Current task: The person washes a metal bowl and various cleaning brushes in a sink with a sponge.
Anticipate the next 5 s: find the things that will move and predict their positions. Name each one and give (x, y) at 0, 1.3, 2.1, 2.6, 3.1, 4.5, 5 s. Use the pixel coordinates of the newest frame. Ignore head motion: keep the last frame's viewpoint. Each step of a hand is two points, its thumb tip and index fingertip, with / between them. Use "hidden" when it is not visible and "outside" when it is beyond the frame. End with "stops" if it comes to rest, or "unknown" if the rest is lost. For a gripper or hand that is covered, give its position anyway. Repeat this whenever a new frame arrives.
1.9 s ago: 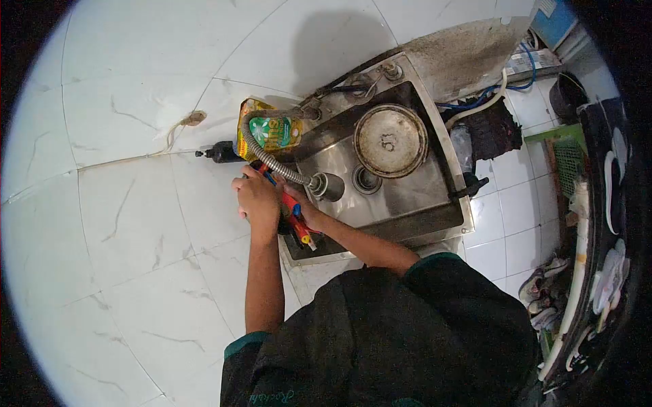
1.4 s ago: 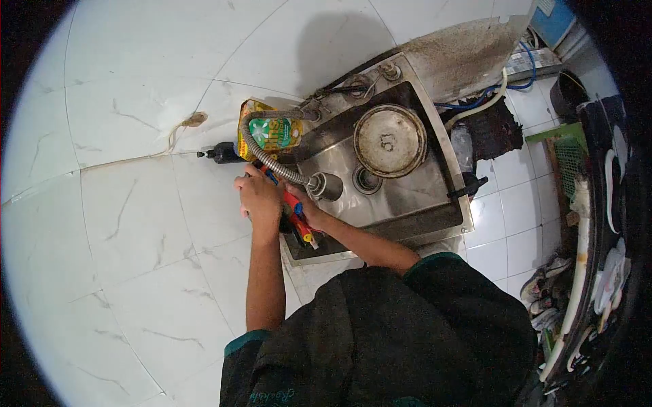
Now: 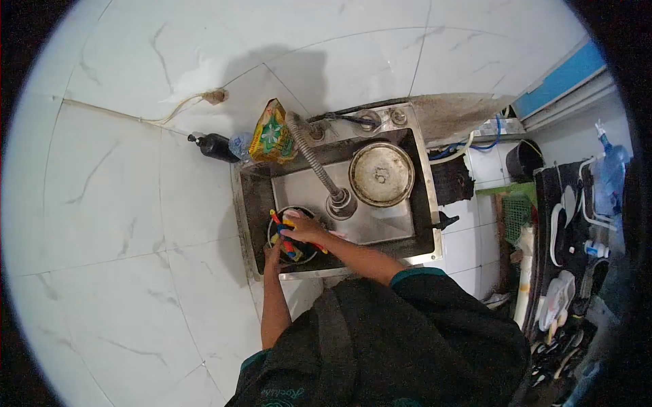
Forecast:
stained round metal pan: (381, 174) (380, 175) (367, 187) (361, 204) (359, 208) (368, 179) (368, 179)
left hand: (281, 235)/(269, 243) (373, 207)/(358, 190) (363, 208)/(347, 198) (353, 220)/(346, 212) (350, 224)/(344, 218) (270, 255)/(266, 250) (266, 260)/(262, 255)
right hand: (281, 233)/(286, 215) (391, 156)/(395, 145) (382, 158)/(381, 151) (371, 181)/(367, 172) (369, 186)/(363, 177) (315, 220)/(314, 205) (319, 218)/(315, 214)

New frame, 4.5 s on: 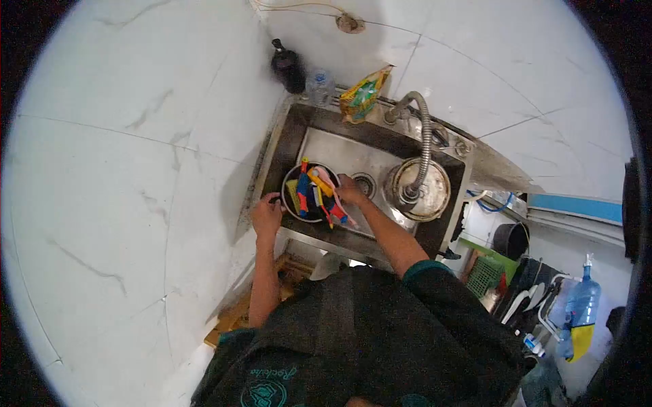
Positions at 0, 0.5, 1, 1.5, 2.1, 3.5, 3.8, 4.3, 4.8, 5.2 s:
round metal bowl with dark interior: (311, 192) (312, 194) (335, 193) (412, 198) (433, 193) stops
bunch of colorful cleaning brushes: (317, 192) (317, 192) (341, 193) (418, 204) (442, 196) stops
left hand: (280, 203)/(277, 196) (277, 206)/(274, 200) (302, 193)/(292, 184) (375, 192)/(369, 177) (357, 210)/(351, 190) (455, 315)/(486, 315) (462, 328)/(479, 324) (448, 321)/(474, 321) (384, 299)/(385, 281) (345, 293)/(362, 266)
right hand: (335, 191)/(340, 175) (337, 190)/(334, 183) (361, 199)/(360, 195) (435, 213)/(434, 209) (464, 235)/(462, 230) (500, 325)/(502, 313) (493, 338)/(492, 329) (483, 326)/(481, 319) (435, 273)/(430, 264) (408, 252)/(408, 242)

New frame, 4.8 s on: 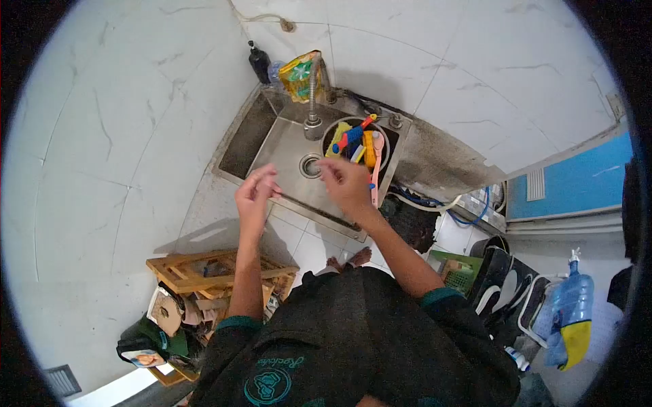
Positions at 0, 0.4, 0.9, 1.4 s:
left hand: (271, 183)/(274, 167) (249, 187)/(270, 175) (284, 171)/(308, 163) (429, 173)/(427, 160)
right hand: (327, 176)/(325, 172) (325, 189)/(326, 181) (346, 190)/(352, 192) (487, 196)/(480, 202)

